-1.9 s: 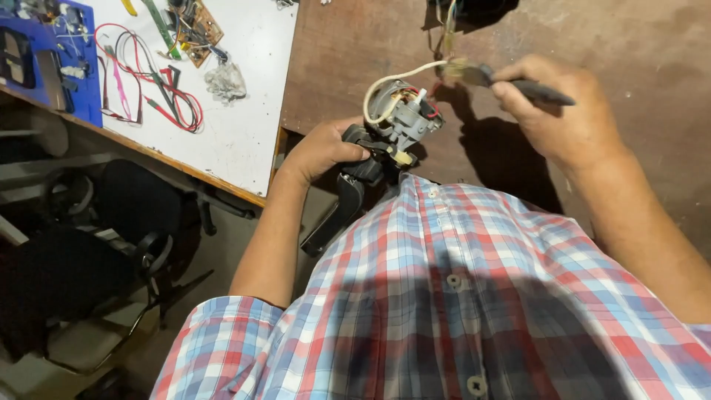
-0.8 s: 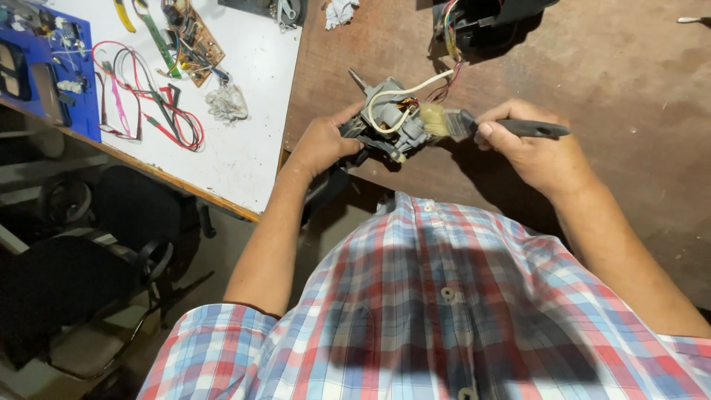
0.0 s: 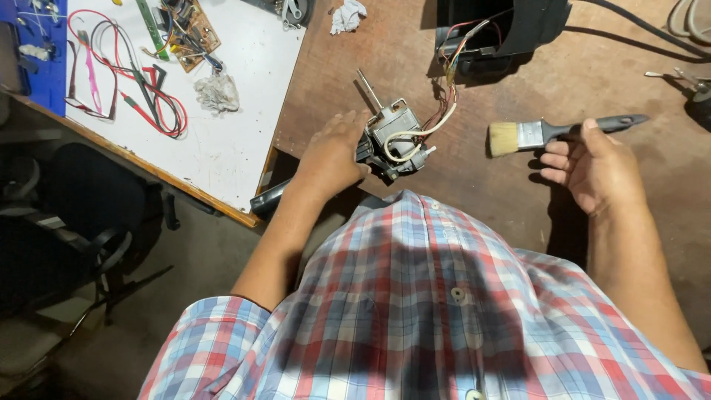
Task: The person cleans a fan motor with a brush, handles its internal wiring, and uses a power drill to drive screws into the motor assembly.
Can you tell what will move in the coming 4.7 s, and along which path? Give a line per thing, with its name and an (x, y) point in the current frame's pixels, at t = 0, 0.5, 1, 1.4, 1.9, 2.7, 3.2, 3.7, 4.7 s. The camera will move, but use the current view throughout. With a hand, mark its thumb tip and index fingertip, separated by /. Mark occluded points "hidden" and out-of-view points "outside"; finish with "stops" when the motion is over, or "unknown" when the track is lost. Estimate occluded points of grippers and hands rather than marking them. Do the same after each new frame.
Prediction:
bundle of coloured wires: (450, 69) (462, 82) (477, 94) (468, 96) (475, 92) (486, 102) (480, 84) (476, 87) (482, 94)
left hand: (366, 173)/(366, 110) (454, 100)/(450, 101) (441, 94)/(444, 95) (428, 71)/(419, 68) (434, 100)/(436, 81) (455, 71)/(445, 82) (447, 72)/(449, 83) (447, 81)/(444, 92) (448, 90)/(451, 101)
right hand: (590, 118)/(568, 132) (445, 97)/(446, 106) (461, 117)/(461, 110) (436, 109)/(427, 93) (429, 110)/(427, 92) (452, 95)/(444, 92) (458, 57)/(452, 67) (465, 63)/(455, 69) (469, 72)/(461, 78)

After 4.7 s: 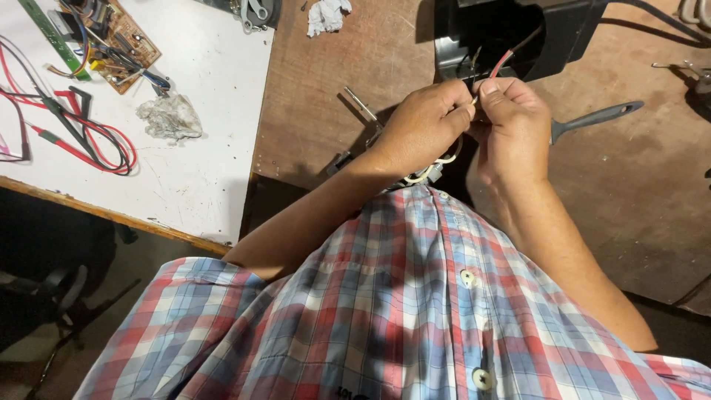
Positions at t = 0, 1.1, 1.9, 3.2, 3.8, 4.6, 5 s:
bundle of coloured wires: (482, 89) (481, 84) (475, 91) (476, 88) (474, 96) stops
left hand: (471, 110)/(473, 120) (470, 107)/(466, 118) (458, 107)/(450, 122) (467, 114)/(453, 127) (460, 119)/(450, 133) (455, 125)/(451, 130) (451, 120)/(444, 127)
right hand: (487, 83)/(477, 89) (482, 84)/(474, 85) (474, 90)/(472, 87) (477, 92)/(475, 95) (482, 88)/(480, 98) (483, 92)/(473, 98) (470, 102)/(466, 101)

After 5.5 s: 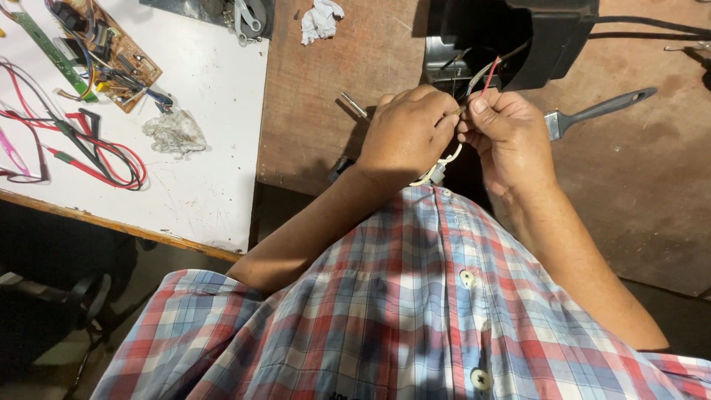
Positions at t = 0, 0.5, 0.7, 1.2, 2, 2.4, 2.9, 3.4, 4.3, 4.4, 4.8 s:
bundle of coloured wires: (471, 93) (470, 96) (467, 100) (459, 98) (470, 104) (466, 110) (470, 110) (452, 109) (472, 109) stops
left hand: (456, 118)/(450, 121) (457, 118)/(447, 128) (437, 84)/(442, 98) (456, 69)/(461, 82) (466, 89)/(459, 117) (472, 104)/(461, 116) (465, 117)/(460, 125) (424, 58)/(421, 72) (451, 108)/(434, 114) (462, 113)/(447, 125) (460, 133)/(444, 134)
right hand: (473, 101)/(470, 104) (474, 97)/(468, 102) (473, 100)/(475, 113) (473, 109)/(460, 126) (467, 117)/(465, 126) (459, 129)/(461, 131) (448, 130)/(456, 139) (480, 138)/(474, 142) (489, 110)/(489, 123) (489, 113)/(483, 119) (472, 122)/(473, 128)

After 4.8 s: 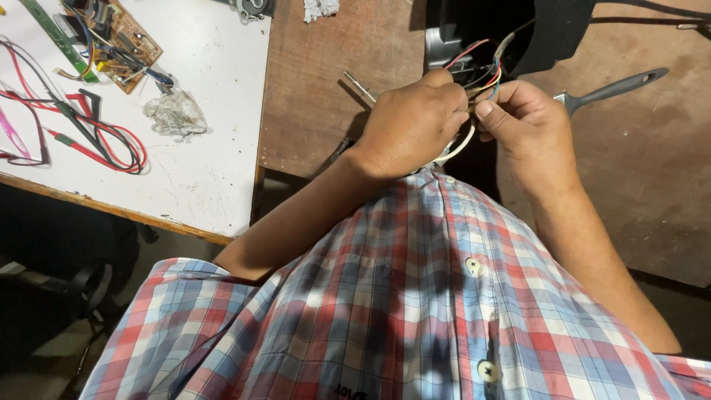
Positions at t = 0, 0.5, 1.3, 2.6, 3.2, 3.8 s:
left hand: (466, 115)/(449, 116) (473, 117)/(456, 118) (467, 122)/(454, 130) (453, 124)/(463, 125) (466, 130)/(473, 130) (467, 113)/(465, 99)
right hand: (479, 103)/(480, 109) (483, 102)/(478, 114) (480, 100)/(479, 107) (519, 90)/(516, 101) (523, 92)/(514, 101) (482, 95)/(489, 97)

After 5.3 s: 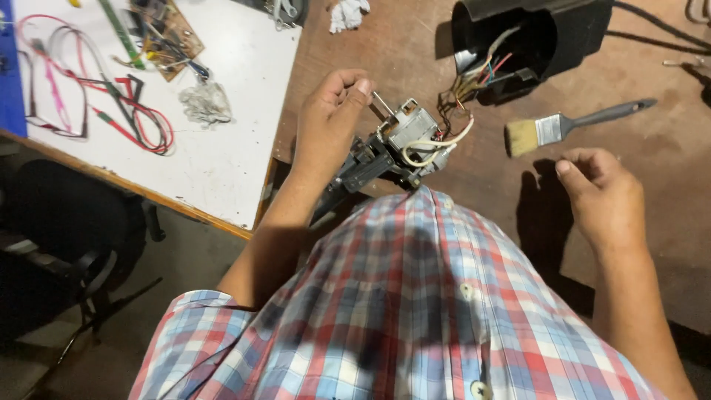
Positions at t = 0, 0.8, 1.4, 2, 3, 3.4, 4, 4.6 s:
grey fan motor with black neck: (402, 140) (402, 140) (402, 140) (395, 136) (345, 156) stops
bundle of coloured wires: (467, 84) (467, 84) (467, 84) (467, 84) (436, 102) (436, 107) (434, 112) (437, 114)
crumpled white cloth: (349, 13) (596, 189) outside (624, 57) stops
left hand: (366, 84)/(372, 80) (571, 198)/(602, 168) (384, 165)/(380, 132) (405, 107)/(384, 142) (431, 123)/(426, 134) (431, 125)/(420, 138) (426, 127)/(421, 140) (427, 130)/(419, 136)
right hand: (563, 166)/(564, 161) (643, 190)/(581, 178) (701, 41)/(703, 84) (477, 93)/(476, 71) (444, 104)/(444, 111) (445, 109)/(444, 117) (440, 115)/(441, 122) (439, 122)/(440, 127)

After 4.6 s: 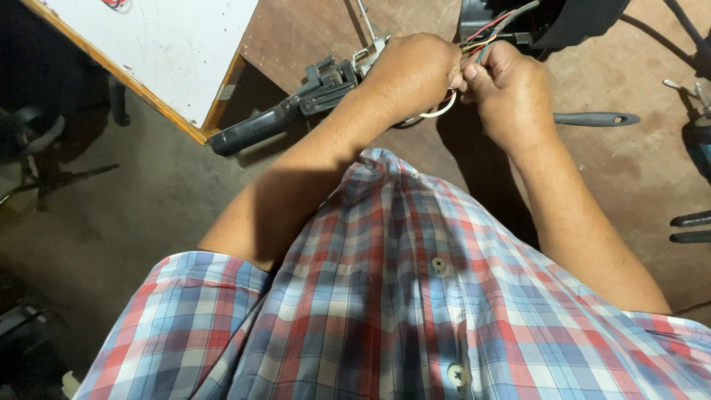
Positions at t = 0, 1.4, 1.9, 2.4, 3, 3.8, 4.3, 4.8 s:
grey fan motor with black neck: (349, 76) (391, 53) (387, 56) (381, 47) (401, 44) (412, 50) stops
bundle of coloured wires: (473, 53) (475, 37) (475, 37) (475, 37) (475, 37) (475, 37) hidden hidden
blue cordless drill: (704, 147) (704, 147) (704, 147) (661, 247) (512, 230) (455, 197) (445, 182) (444, 182)
left hand: (450, 77)/(439, 82) (367, 36)/(366, 15) (363, 37)/(369, 25) (357, 31)/(363, 23) (376, 25)/(382, 16) (386, 37)/(389, 21) stops
right hand: (468, 70)/(468, 76) (592, 135)/(604, 119) unknown

